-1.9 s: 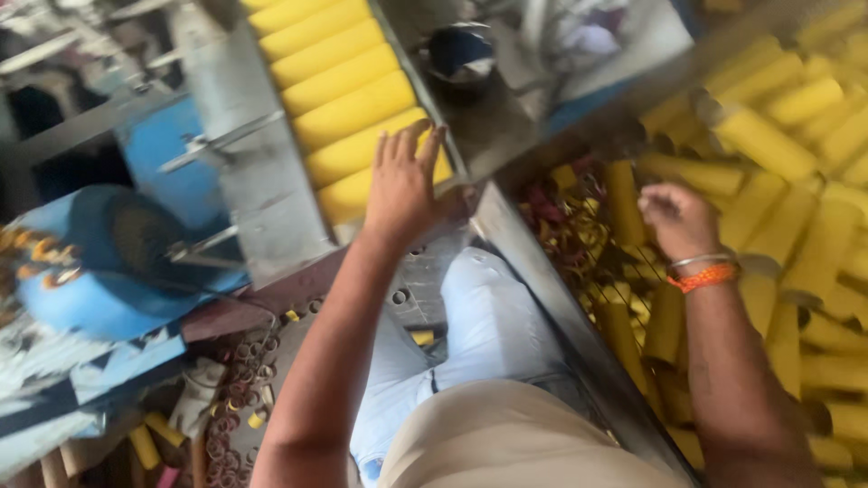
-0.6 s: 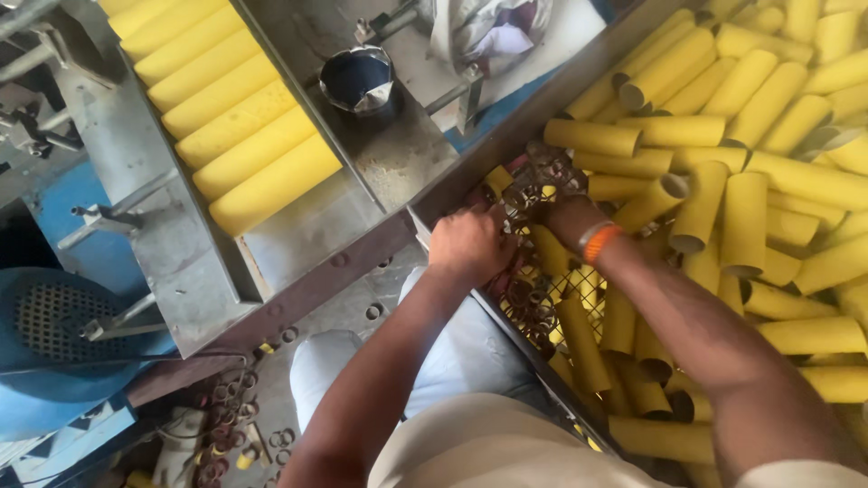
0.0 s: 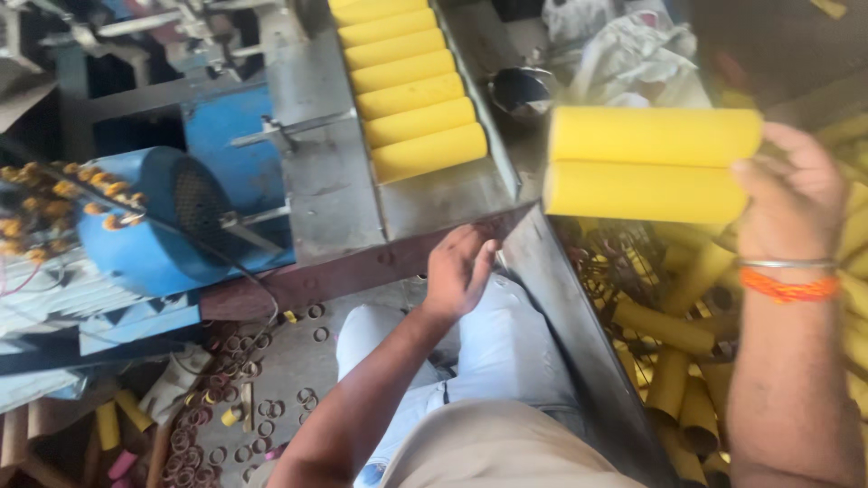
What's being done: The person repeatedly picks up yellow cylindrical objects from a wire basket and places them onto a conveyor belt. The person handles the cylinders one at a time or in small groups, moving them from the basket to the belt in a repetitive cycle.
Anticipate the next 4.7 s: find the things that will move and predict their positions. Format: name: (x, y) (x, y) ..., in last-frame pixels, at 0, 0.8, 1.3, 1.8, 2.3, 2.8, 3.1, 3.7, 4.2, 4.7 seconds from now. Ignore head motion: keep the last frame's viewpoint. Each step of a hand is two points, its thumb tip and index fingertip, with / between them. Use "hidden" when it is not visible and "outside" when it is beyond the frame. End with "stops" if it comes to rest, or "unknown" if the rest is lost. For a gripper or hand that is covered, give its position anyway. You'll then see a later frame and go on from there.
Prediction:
pair of yellow tubes: (651, 165) (443, 169) (419, 137) stops
pair of yellow tubes: hidden hidden (690, 270) (648, 242) (687, 218) (585, 193) (511, 187) (436, 175) (401, 144) (401, 144)
pair of yellow tubes: hidden hidden hidden hidden hidden hidden hidden hidden (686, 256) (718, 249)
left hand: (495, 244)/(495, 239) (444, 213)/(421, 142) (617, 279)/(613, 236) (611, 275)/(602, 256) (596, 268)/(593, 245) (471, 266)/(459, 271) (437, 245)/(407, 214) (438, 216)/(407, 149) (617, 303)/(616, 270) (621, 293)/(616, 261)
right hand: (741, 162)/(763, 123) (597, 174)/(596, 166) (684, 262)/(711, 231) (683, 235)/(702, 209) (761, 215)/(783, 185) (659, 177)/(673, 145) (575, 164)/(580, 133) (621, 198)/(622, 191) (675, 278)/(711, 262) (745, 254)/(800, 243)

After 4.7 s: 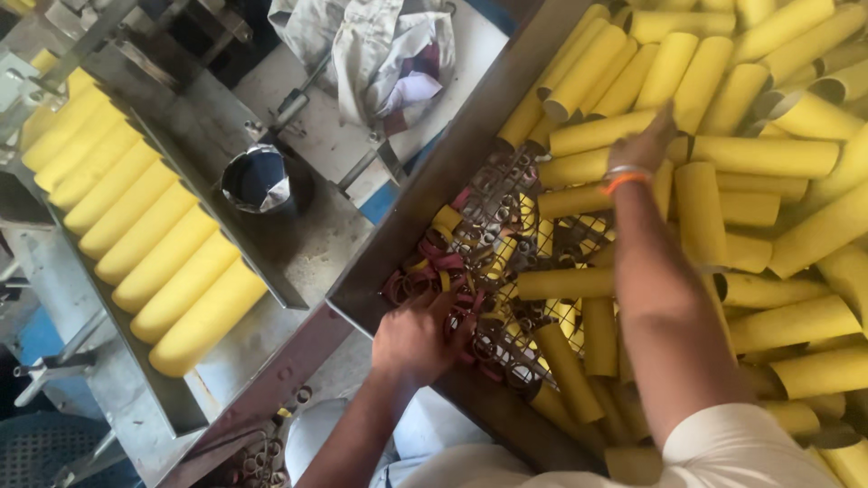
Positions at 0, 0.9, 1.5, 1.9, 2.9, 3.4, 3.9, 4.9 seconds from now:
pair of yellow tubes: (599, 149) (433, 250) (198, 353) (206, 333) (124, 311) stops
pair of yellow tubes: hidden hidden hidden hidden (537, 247) (530, 271) (372, 305) (187, 342)
left hand: (471, 320)/(457, 281) (410, 394)/(402, 393) (229, 403)/(191, 415) (255, 340)/(191, 301) (454, 347)/(445, 320) (460, 341)/(447, 318) (315, 425)/(316, 421) (251, 353)/(174, 307)
right hand: (627, 139)/(670, 100) (515, 213)/(524, 166) (254, 263)/(234, 240) (311, 255)/(298, 243) (570, 222)/(573, 198) (569, 244)/(569, 222) (477, 233)/(472, 219) (402, 262)/(397, 244)

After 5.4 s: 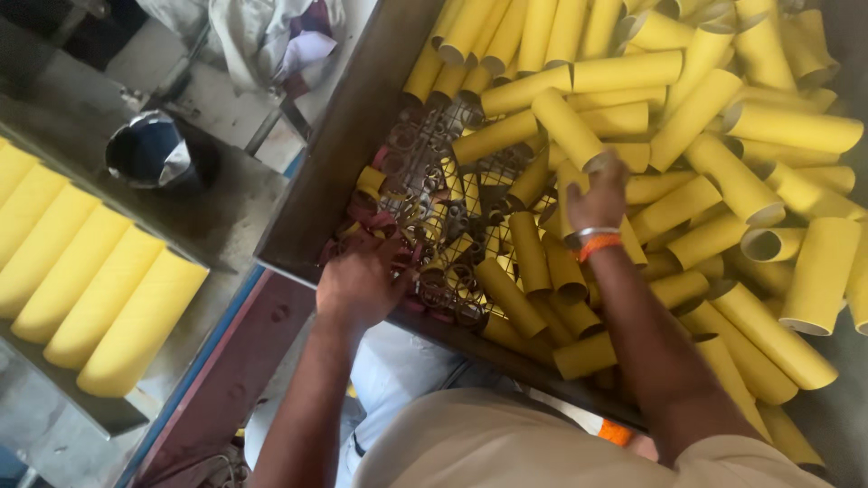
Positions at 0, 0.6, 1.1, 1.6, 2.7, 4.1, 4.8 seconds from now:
pair of yellow tubes: hidden (601, 163) (530, 158) (284, 197) (14, 219) stops
yellow tube: hidden hidden hidden hidden (456, 230) (262, 276) (99, 285)
yellow tube: hidden hidden hidden hidden (524, 267) (404, 343) (263, 324)
left hand: (410, 274)/(395, 238) (417, 266)/(402, 233) (429, 260)/(413, 232) (243, 359)/(229, 366) (386, 263)/(362, 220) (292, 314)/(209, 257) (223, 319)/(161, 295)
right hand: (575, 177)/(608, 144) (630, 163)/(648, 152) (568, 125)/(566, 117) (313, 161)/(299, 133) (480, 222)/(476, 209) (449, 282)/(404, 170) (327, 280)/(302, 203)

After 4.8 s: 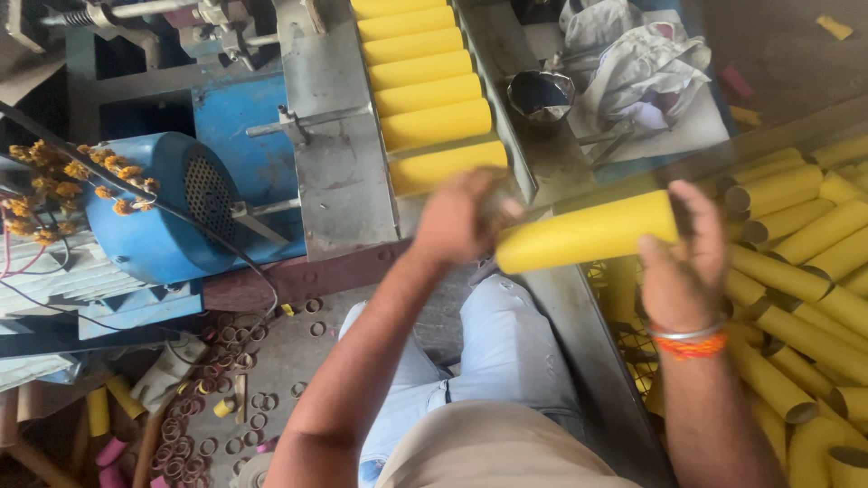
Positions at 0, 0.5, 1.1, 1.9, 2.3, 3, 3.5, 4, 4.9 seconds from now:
yellow tube: (589, 233) (459, 190) (439, 142) stops
pair of yellow tubes: hidden hidden (617, 291) (670, 264) (774, 226) (445, 147) (454, 153) (425, 110) (425, 110)
pair of yellow tubes: hidden hidden hidden hidden hidden hidden hidden (609, 389) (628, 372)
left hand: (516, 215)/(503, 170) (451, 209)/(461, 164) (622, 276)/(632, 248) (612, 264)/(592, 262) (608, 294)/(604, 282) (475, 195)/(448, 101) (478, 194)/(467, 133) (604, 300)/(600, 266) (621, 303)/(629, 264)
right hand: (645, 242)/(679, 185) (654, 258)/(667, 241) (598, 302)/(618, 311) (695, 268)/(715, 260) (850, 246)/outside (495, 121)/(497, 100) (645, 243)/(647, 236) (592, 344)/(601, 328) (643, 354)/(630, 340)

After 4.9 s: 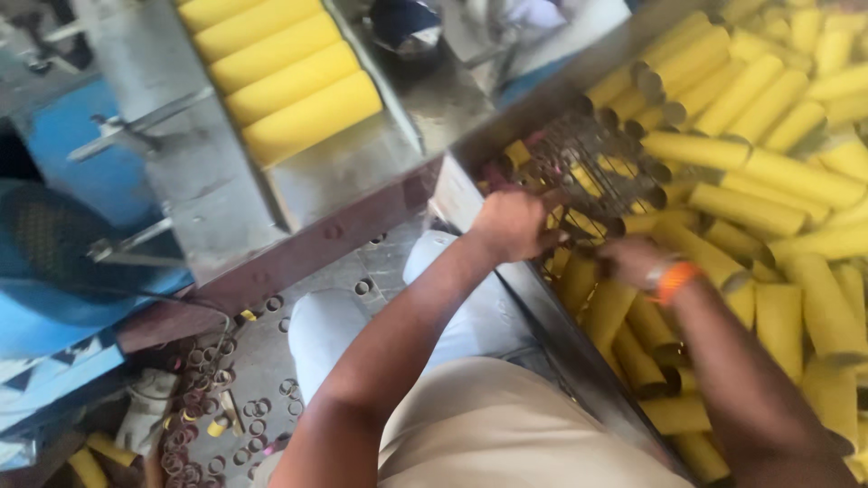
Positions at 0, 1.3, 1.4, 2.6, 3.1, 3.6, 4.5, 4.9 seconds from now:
pair of yellow tubes: (594, 296) (324, 138) (313, 139) (271, 80) stops
pair of yellow tubes: hidden hidden hidden (576, 222) (500, 135) (355, 155) (276, 102) (276, 102)
pair of yellow tubes: hidden hidden hidden hidden hidden hidden (580, 309) (574, 328)
left hand: (561, 238)/(563, 196) (366, 182)/(314, 103) (388, 173)/(341, 99) (542, 225)/(540, 182) (363, 221)/(358, 209) (340, 212)/(268, 146) (514, 220)/(508, 160) (537, 239)/(544, 189)
right hand: (608, 272)/(594, 261) (553, 130)/(555, 120) (576, 154)/(577, 145) (636, 221)/(626, 209) (598, 107)/(613, 86) (416, 117)/(413, 96) (584, 258)/(584, 248) (562, 289)/(557, 277)

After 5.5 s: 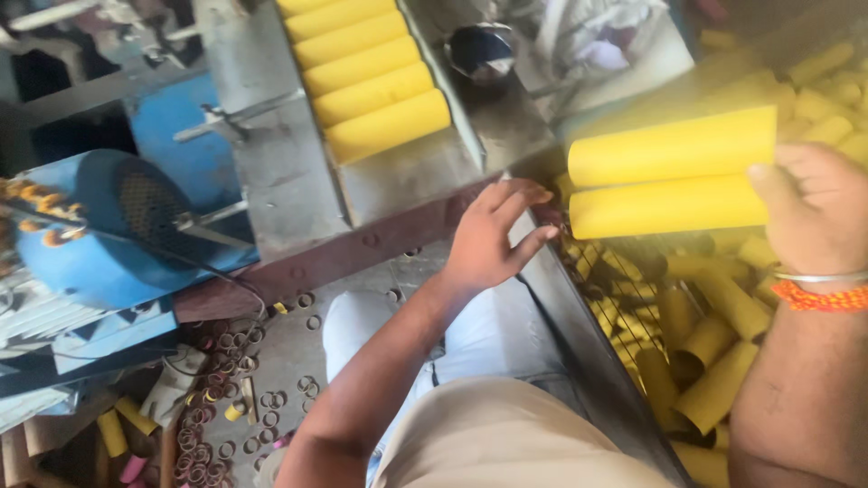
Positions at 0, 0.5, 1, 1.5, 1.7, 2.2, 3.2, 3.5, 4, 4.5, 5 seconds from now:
pair of yellow tubes: (671, 174) (520, 178) (433, 154) (393, 150) (398, 137) (357, 96) stops
pair of yellow tubes: hidden hidden hidden hidden hidden hidden hidden (620, 316) (627, 303) (554, 113) (392, 143)
left hand: (551, 234)/(544, 197) (462, 242)/(448, 226) (433, 222)/(402, 181) (404, 198)/(372, 123) (423, 180)/(393, 104) (583, 268)/(577, 239) (585, 254)/(588, 221) (582, 248)/(576, 224) (592, 249)/(588, 212) (415, 154)/(370, 75) (406, 187)/(371, 99)
right hand: (750, 173)/(748, 154) (598, 151)/(608, 119) (500, 118)/(506, 93) (506, 139)/(509, 127) (598, 198)/(598, 190) (625, 302)/(635, 290) (624, 294)/(657, 265) (600, 269)/(610, 260) (618, 255)/(613, 248) (669, 127)/(637, 96) (466, 121)/(448, 103)

